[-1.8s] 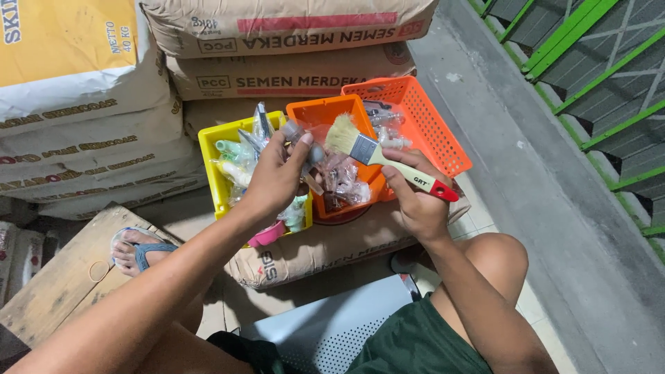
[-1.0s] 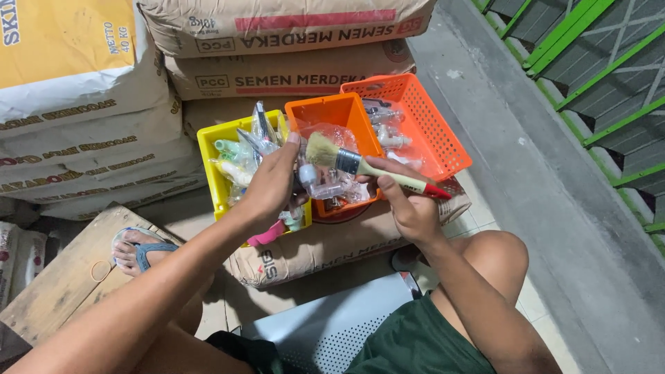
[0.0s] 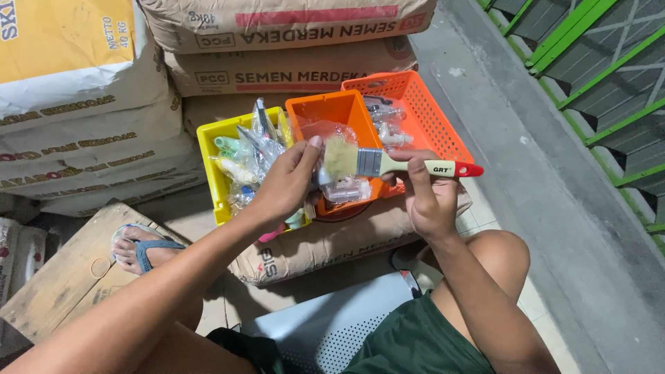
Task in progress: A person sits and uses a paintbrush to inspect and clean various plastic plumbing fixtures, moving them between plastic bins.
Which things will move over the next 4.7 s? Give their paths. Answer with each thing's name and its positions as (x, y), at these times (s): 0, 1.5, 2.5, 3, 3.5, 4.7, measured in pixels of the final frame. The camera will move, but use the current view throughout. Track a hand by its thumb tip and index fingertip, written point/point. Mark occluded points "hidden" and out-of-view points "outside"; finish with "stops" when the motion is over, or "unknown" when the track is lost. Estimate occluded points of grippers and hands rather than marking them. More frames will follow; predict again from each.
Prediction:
paintbrush with cream and red handle: (397, 164) (369, 223) (310, 170) (298, 158) (292, 155) (304, 162)
translucent plastic faucet with blue cap: (323, 175) (365, 175) (395, 150) (385, 152) (386, 149) (362, 160)
left hand: (316, 138)/(325, 170) (343, 159)/(365, 160) (328, 158)/(330, 166) (302, 149)/(308, 176) (307, 153)/(322, 145) (319, 161)/(330, 155)
right hand: (416, 158)/(394, 160) (366, 193)/(351, 209) (393, 161)/(361, 152) (385, 162)/(363, 171) (381, 167)/(375, 186) (369, 189)/(363, 202)

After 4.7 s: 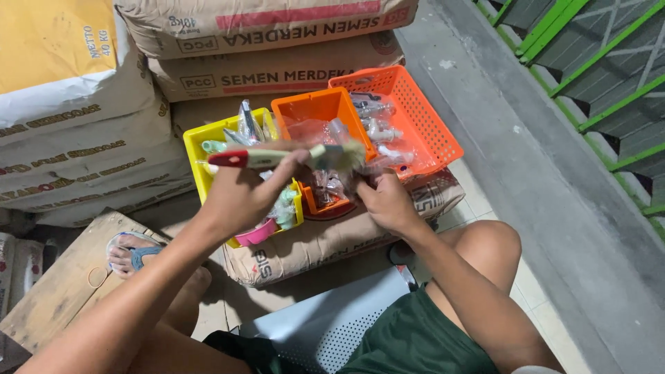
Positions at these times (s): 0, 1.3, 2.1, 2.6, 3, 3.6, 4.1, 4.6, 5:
paintbrush with cream and red handle: (286, 158) (280, 152) (276, 162) (295, 177) (284, 164) (275, 155) (267, 157) (230, 131) (269, 159)
translucent plastic faucet with blue cap: (348, 154) (353, 182) (340, 154) (353, 151) (354, 161) (348, 161) (345, 165) (348, 161) (356, 167)
left hand: (300, 157)/(312, 150) (290, 145)/(298, 146) (285, 160)/(298, 155) (301, 179)/(314, 174) (295, 165)/(306, 159) (287, 155)/(297, 150) (281, 159)/(292, 157) (253, 124)/(268, 119) (287, 161)/(301, 152)
right hand: (357, 183)/(351, 196) (352, 181)/(354, 188) (360, 162)/(351, 147) (372, 146)/(367, 134) (372, 148)/(372, 141) (353, 165)/(357, 151) (355, 164)/(359, 152) (366, 149)/(367, 143) (360, 154)/(359, 150)

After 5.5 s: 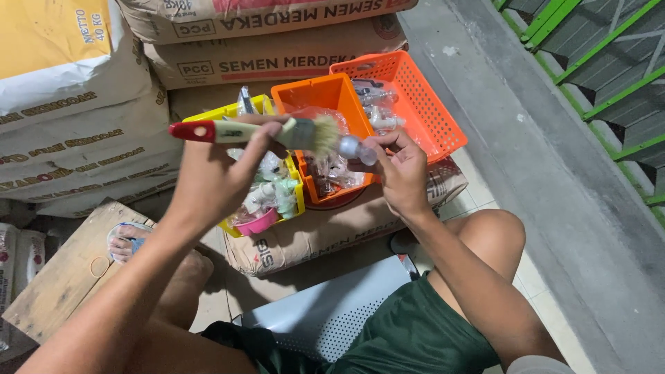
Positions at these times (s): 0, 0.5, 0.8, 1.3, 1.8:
paintbrush with cream and red handle: (256, 133) (281, 153) (259, 143) (265, 149) (267, 148)
translucent plastic faucet with blue cap: (349, 148) (359, 161) (351, 154) (356, 151) (343, 149)
left hand: (276, 138)/(290, 128) (297, 154)/(309, 147) (279, 144)/(292, 135) (287, 153)/(299, 141) (282, 148)/(293, 139)
right hand: (368, 140)/(371, 137) (359, 152)/(367, 147) (364, 143)/(370, 141) (370, 138)/(376, 140) (364, 144)/(373, 146)

